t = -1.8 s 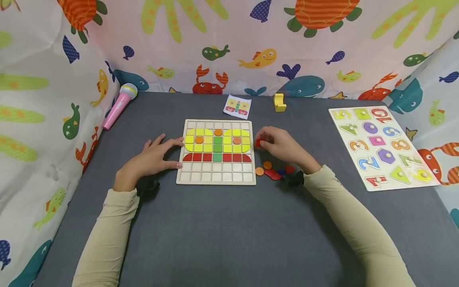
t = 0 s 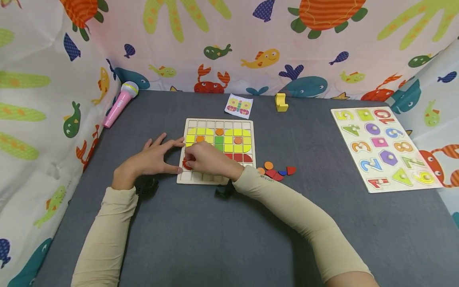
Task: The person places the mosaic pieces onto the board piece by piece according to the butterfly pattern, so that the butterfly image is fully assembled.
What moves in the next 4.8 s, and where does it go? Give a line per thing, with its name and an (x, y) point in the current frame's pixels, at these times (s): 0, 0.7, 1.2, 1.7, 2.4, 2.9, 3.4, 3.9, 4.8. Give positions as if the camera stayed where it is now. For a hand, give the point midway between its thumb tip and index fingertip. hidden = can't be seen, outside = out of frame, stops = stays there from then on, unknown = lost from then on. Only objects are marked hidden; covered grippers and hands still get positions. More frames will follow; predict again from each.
orange round mosaic piece: (269, 166) (269, 166) (269, 166) (269, 166) (269, 166) (269, 166) (269, 166) (269, 166) (261, 157)
right hand: (189, 164) (191, 162) (227, 153) (286, 146) (308, 155) (310, 157) (303, 164) (282, 162) (260, 157)

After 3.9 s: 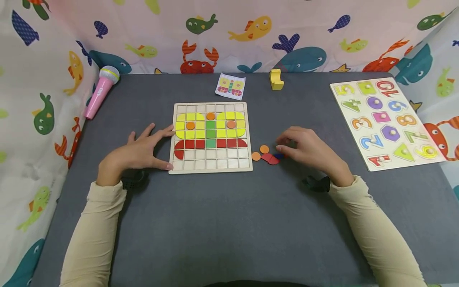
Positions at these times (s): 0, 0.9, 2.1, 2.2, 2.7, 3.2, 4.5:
orange round mosaic piece: (264, 149) (256, 143) (187, 155) stops
red quarter-circle mosaic piece: (288, 153) (288, 153) (288, 153) (288, 153) (288, 153) hidden (291, 143)
right hand: (277, 147) (254, 143) (189, 152) (189, 152) (202, 152) (259, 147) (293, 143)

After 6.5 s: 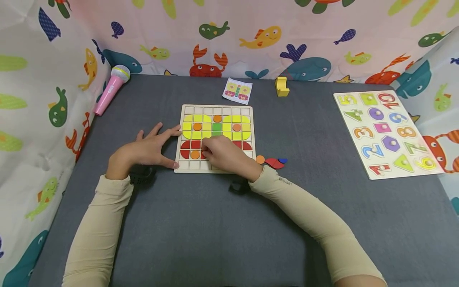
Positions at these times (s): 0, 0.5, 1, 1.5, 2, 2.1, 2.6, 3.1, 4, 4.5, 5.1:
blue semicircle mosaic piece: (283, 160) (283, 160) hidden hidden hidden hidden (287, 158) (286, 153) (269, 137) (227, 149) (216, 155)
red quarter-circle mosaic piece: (271, 161) (272, 161) (273, 161) (274, 160) (278, 153) stops
right hand: (206, 154) (223, 152) (256, 155) (273, 161) (277, 153) (277, 152) (290, 160) (289, 155) (273, 139) (231, 150) (220, 153)

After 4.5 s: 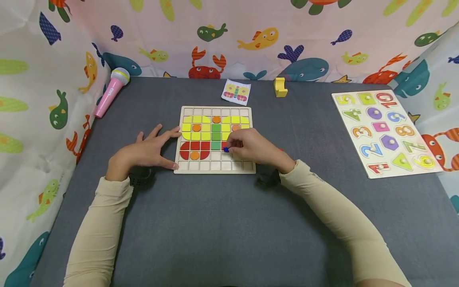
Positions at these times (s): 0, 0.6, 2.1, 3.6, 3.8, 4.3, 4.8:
blue semicircle mosaic piece: (226, 149) (215, 156) stops
red quarter-circle mosaic piece: (277, 152) (277, 152) (286, 153) (262, 140) (254, 141) (242, 143) (233, 145)
right hand: (230, 150) (219, 154) (288, 153) (263, 142) (256, 143) (244, 142) (234, 146)

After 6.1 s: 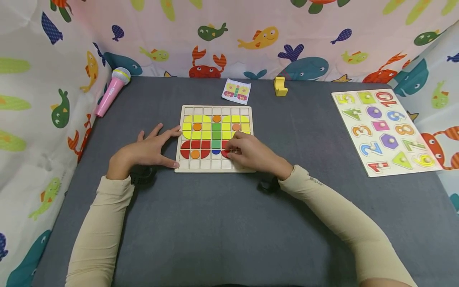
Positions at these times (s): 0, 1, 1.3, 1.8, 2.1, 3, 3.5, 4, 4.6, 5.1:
orange round mosaic piece: (260, 159) (260, 159) (260, 159) (260, 155) (250, 152) (238, 154) stops
red quarter-circle mosaic piece: hidden hidden hidden hidden hidden hidden hidden (283, 163) (285, 156) (255, 154)
right hand: (229, 154) (257, 151) (267, 157) (262, 157) (252, 154) (242, 156) (266, 151) (285, 162) (286, 154) (256, 151)

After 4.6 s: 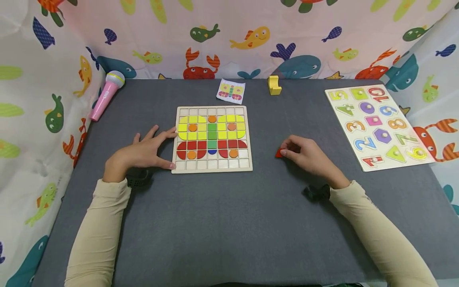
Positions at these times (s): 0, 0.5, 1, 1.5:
red quarter-circle mosaic piece: (280, 154) (250, 152) (242, 154) (242, 154)
right hand: (281, 151) (251, 150) (243, 153) (244, 154)

